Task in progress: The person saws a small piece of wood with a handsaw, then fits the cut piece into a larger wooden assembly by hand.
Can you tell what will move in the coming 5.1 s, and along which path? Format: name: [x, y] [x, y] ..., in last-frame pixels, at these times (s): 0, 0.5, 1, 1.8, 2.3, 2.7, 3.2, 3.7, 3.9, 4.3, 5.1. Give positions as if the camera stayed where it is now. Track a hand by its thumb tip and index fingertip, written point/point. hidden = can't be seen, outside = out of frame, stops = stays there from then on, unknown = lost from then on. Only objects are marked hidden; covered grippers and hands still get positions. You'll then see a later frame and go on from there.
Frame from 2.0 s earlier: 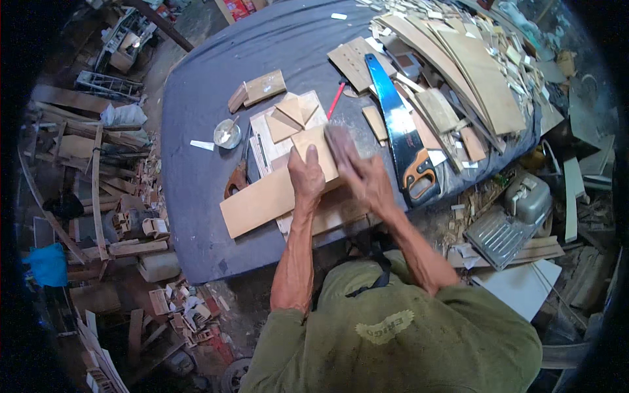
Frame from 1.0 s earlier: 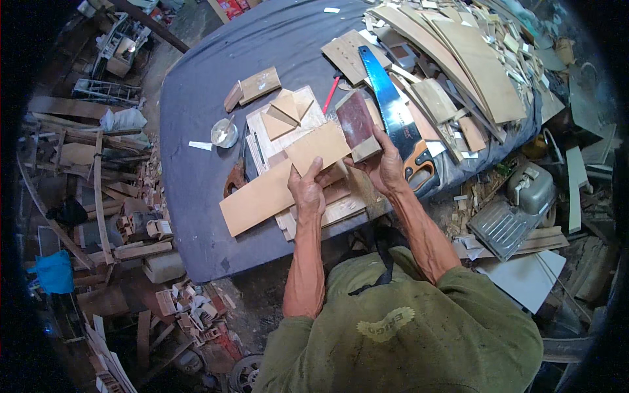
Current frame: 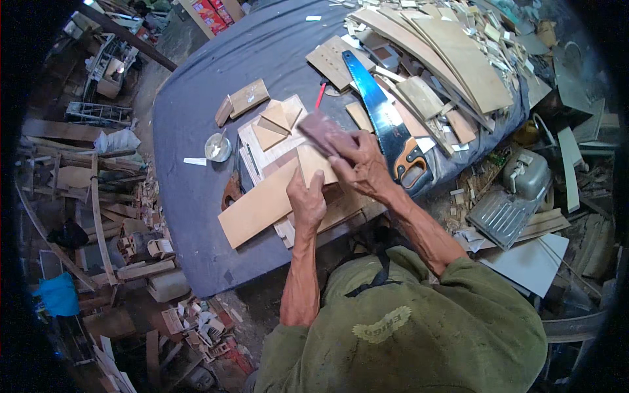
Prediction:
dark red sanding block: [324, 136] [360, 148] [343, 166] [366, 159] [341, 130] stops
small rectangular plywood piece: [316, 165] [314, 165] [316, 164] [320, 164] [327, 146] [335, 156] [349, 134] [339, 124] [313, 115] [301, 108] [354, 144]
long plywood plank: [265, 204] [265, 204] [265, 204] [265, 204] [265, 204] [265, 204] [265, 204] [265, 204] [265, 204] [265, 204] [282, 196]
four-sided angled plywood panel: [291, 112] [291, 112] [291, 112] [291, 112] [291, 112] [291, 112] [290, 111] [287, 116] [285, 117] [276, 110] [325, 154]
pointed plywood piece: [276, 115] [276, 115] [276, 115] [276, 115] [276, 115] [276, 115] [273, 113] [271, 115] [266, 112] [262, 106] [261, 197]
left hand: [318, 171]/[316, 161] [305, 163]/[300, 149] [325, 190]/[301, 157] [324, 190]/[302, 158] [335, 160]/[308, 139] [315, 130]/[311, 146] [290, 118]/[263, 116] [281, 121]/[257, 112] [278, 119]/[252, 108] [274, 111]/[250, 102] [275, 196]/[256, 187]
right hand: [336, 160]/[333, 138] [367, 162]/[369, 149] [345, 188]/[346, 168] [366, 177]/[371, 159] [337, 148]/[339, 143] [336, 147]/[328, 142] [360, 132]/[356, 120] [344, 126]/[344, 126] [316, 115]/[314, 119] [302, 110]/[300, 111] [357, 144]/[355, 142]

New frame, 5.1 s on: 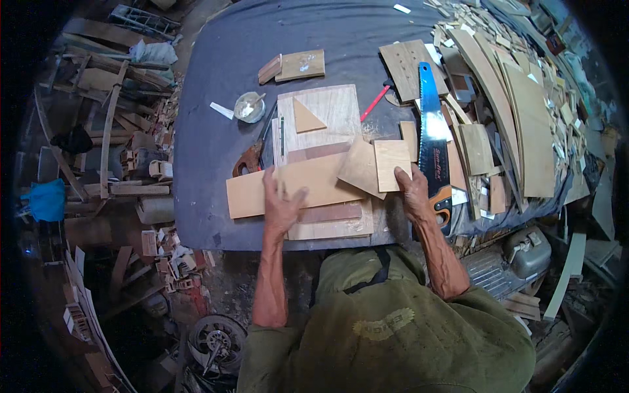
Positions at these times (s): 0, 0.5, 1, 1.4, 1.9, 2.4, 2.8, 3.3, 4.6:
small rectangular plywood piece: [393, 165] [378, 166] [386, 155] [372, 170] [354, 147] [318, 161] [327, 154] hidden [347, 165]
long plywood plank: [300, 186] [291, 187] [262, 190] [263, 194] [261, 191] [250, 199] stops
four-sided angled plywood panel: [361, 167] [341, 170] [340, 156] [333, 175] [329, 190] stops
pointed plywood piece: [279, 184] [273, 172] [236, 200] [239, 202] [244, 204] [276, 174] [311, 164] [311, 172] [317, 156]
left hand: [293, 187]/[277, 168] [268, 181]/[271, 165] [243, 199]/[237, 196] [246, 203]/[240, 202] [248, 205]/[241, 203] [285, 174]/[279, 168] [310, 171]/[306, 153] [306, 174]/[305, 150] [310, 172]/[316, 151]
right hand: [396, 169]/[395, 163] [380, 171]/[380, 159] [385, 161]/[389, 151] [373, 174]/[380, 171] [368, 153]/[373, 142] [328, 155]/[321, 151] [329, 155]/[317, 142] [314, 152]/[319, 150] [364, 170]/[368, 160]

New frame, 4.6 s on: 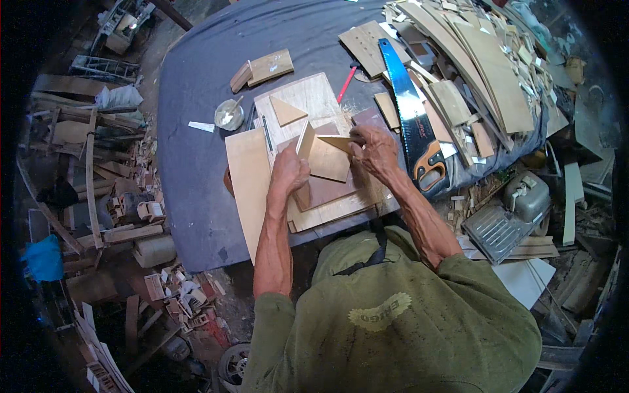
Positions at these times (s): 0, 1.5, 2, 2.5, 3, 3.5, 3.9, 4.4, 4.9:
small rectangular plywood piece: [335, 143] [330, 139] [347, 132] [336, 135] [330, 136] [326, 136] [317, 133] stops
right hand: [353, 144]/[354, 134] [351, 144]/[342, 135] [359, 143]/[350, 126] [339, 136]/[344, 129] [335, 140]/[338, 133] [333, 141]/[334, 134] [326, 141]/[322, 129] stops

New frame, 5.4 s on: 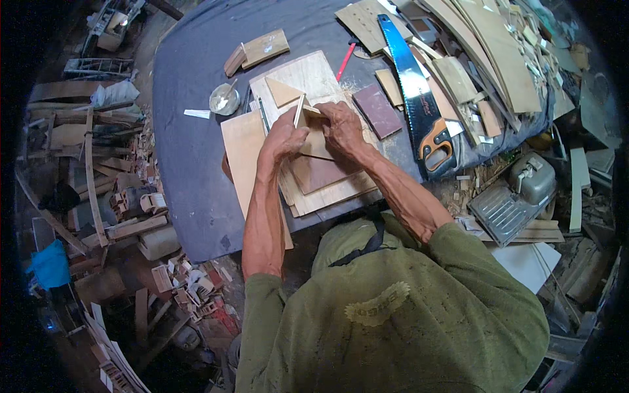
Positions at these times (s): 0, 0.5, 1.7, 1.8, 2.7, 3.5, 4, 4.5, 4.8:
small rectangular plywood piece: [313, 115] [320, 114] [332, 119] stops
triangular plywood piece: [280, 93] [280, 93] [280, 93] [280, 93] [280, 93] [280, 93] [277, 93] [332, 66] [357, 99]
left hand: [302, 128]/[304, 108] [318, 108]/[312, 114] stops
right hand: [326, 123]/[317, 108] [326, 123]/[320, 100] [352, 127]/[351, 122] [353, 126]/[353, 122] [356, 129]/[357, 121] [314, 85]/[312, 79] [289, 101]/[288, 86] [340, 62]/[331, 54] [372, 108]/[364, 92]

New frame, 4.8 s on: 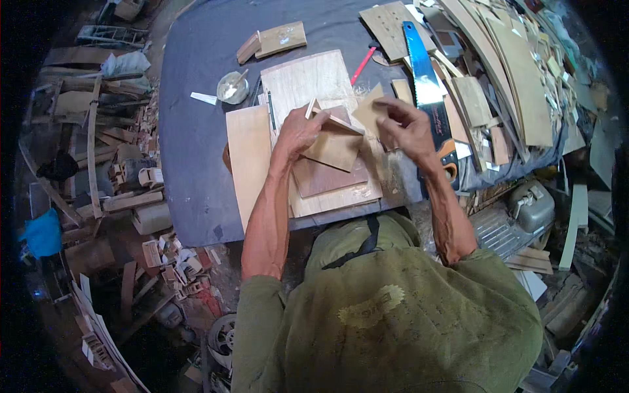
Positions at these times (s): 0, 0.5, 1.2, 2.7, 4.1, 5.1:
triangular plywood piece: [370, 110] [321, 153] [314, 155] [328, 161] stops
right hand: [383, 121]/[377, 102] [336, 163]/[332, 147] [326, 164]/[321, 154] [359, 134]/[361, 127] [353, 172]/[356, 168] [362, 137]/[363, 129]

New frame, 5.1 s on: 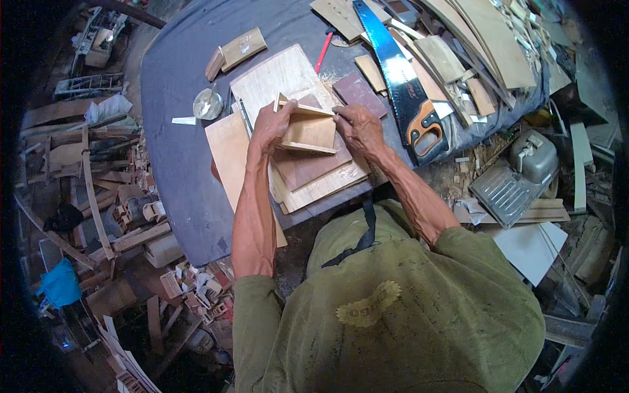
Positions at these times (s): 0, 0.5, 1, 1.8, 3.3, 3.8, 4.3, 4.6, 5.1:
small rectangular plywood piece: [313, 112] [315, 112] [315, 111] [314, 110] [310, 110] [312, 108] [308, 104] [311, 98] [311, 98]
pointed plywood piece: [279, 102] [279, 102] [280, 101] [280, 101] [284, 118] [285, 127] [284, 123] stops
triangular plywood piece: [307, 148] [307, 148] [307, 148] [307, 148] [296, 145] [313, 132] [333, 95] [341, 88] [309, 133]
left hand: [295, 102]/[290, 108] [295, 103]/[290, 108] [295, 102]/[291, 110] [294, 102]/[291, 108] [273, 91]/[286, 110] stops
right hand: [337, 119]/[337, 111] [342, 115]/[338, 108] [341, 117]/[340, 109] [339, 116]/[338, 104] [316, 152]/[314, 142] [326, 146]/[326, 136] [341, 112]/[343, 108] [349, 102]/[352, 100] [326, 139]/[329, 128]

